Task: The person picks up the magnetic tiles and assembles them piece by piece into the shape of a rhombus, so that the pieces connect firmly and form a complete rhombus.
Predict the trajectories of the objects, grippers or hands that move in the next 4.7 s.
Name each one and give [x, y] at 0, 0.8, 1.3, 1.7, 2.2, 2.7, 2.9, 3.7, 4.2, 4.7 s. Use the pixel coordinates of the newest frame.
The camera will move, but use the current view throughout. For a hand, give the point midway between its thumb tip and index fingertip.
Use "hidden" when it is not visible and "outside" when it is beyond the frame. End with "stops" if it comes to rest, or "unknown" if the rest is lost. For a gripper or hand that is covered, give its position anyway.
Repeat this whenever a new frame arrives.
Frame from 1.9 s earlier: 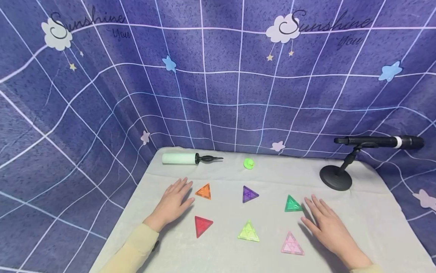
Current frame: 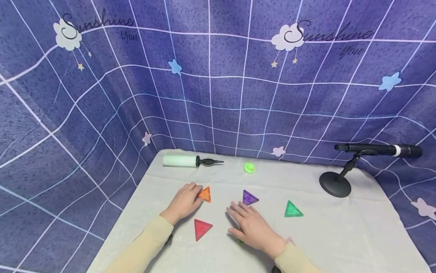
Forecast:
red triangular magnetic tile: [202, 228] [202, 228] [199, 228] [199, 227] [198, 227] [198, 227] [197, 227] [200, 224] [202, 220] [205, 216]
left hand: [198, 193] [199, 194] [198, 194] [198, 194] [199, 194] [199, 195] [198, 195] [197, 195] [196, 198] [194, 201]
right hand: [224, 219] [199, 231] [192, 236] [191, 236] [193, 233] [193, 233] [192, 233] [195, 229] [198, 224] [201, 218]

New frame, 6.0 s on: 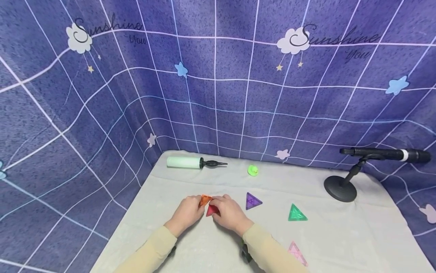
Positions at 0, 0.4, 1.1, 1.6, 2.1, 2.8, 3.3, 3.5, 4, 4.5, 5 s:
right hand: [207, 209] [207, 208] [207, 204] [207, 204] [208, 204] [207, 205] [208, 204] [209, 204] [213, 203] [222, 201] [237, 195]

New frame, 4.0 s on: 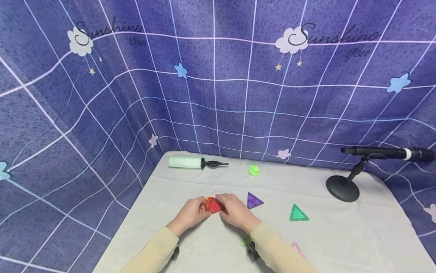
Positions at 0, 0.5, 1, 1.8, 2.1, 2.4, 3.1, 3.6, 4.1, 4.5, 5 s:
right hand: [214, 203] [223, 201] [238, 195] [249, 199] [249, 200] [249, 198] [252, 203] [254, 204] [255, 206] [255, 207] [249, 209]

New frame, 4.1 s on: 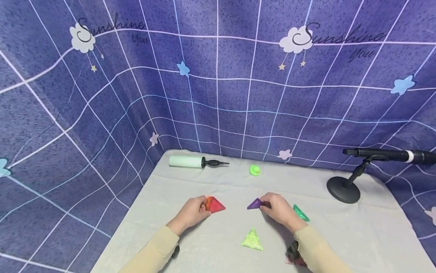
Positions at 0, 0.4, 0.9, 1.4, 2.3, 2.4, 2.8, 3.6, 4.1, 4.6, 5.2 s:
purple triangular magnetic tile: [255, 204] [255, 204] [250, 203] [234, 201] [224, 199] [224, 200] [222, 199] [220, 200] stops
right hand: [255, 206] [255, 208] [249, 209] [233, 207] [223, 208] [223, 207] [220, 206] stops

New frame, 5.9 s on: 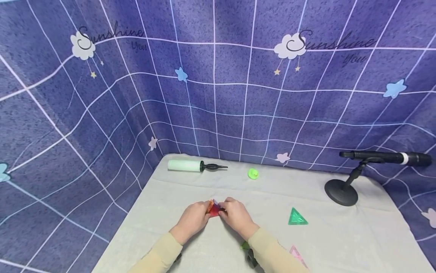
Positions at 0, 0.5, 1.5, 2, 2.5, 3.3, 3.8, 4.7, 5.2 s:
lime green triangular magnetic tile: [245, 246] [245, 246] [245, 246] [245, 246] [245, 246] [253, 244] [254, 243] [253, 236] [251, 229]
left hand: [205, 212] [204, 214] [213, 224] [225, 227] [236, 235] [245, 243] [245, 244] [245, 235] [241, 231]
right hand: [215, 209] [217, 209] [244, 204] [260, 204] [275, 204] [284, 214] [285, 215] [285, 215] [279, 215]

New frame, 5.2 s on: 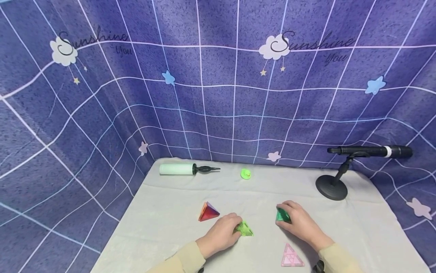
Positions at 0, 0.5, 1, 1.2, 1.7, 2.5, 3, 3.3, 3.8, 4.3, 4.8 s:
lime green triangular magnetic tile: [245, 229] [245, 231] [245, 227] [244, 225] [244, 219] [247, 214] stops
emerald green triangular magnetic tile: [283, 216] [278, 215] [272, 216] [270, 216] [263, 217] [256, 218] [255, 218] stops
left hand: [236, 232] [234, 233] [232, 232] [232, 230] [233, 225] [237, 220] [238, 219] [238, 218] [238, 219] stops
right hand: [272, 214] [269, 213] [263, 213] [261, 213] [253, 214] [247, 216] [246, 217] stops

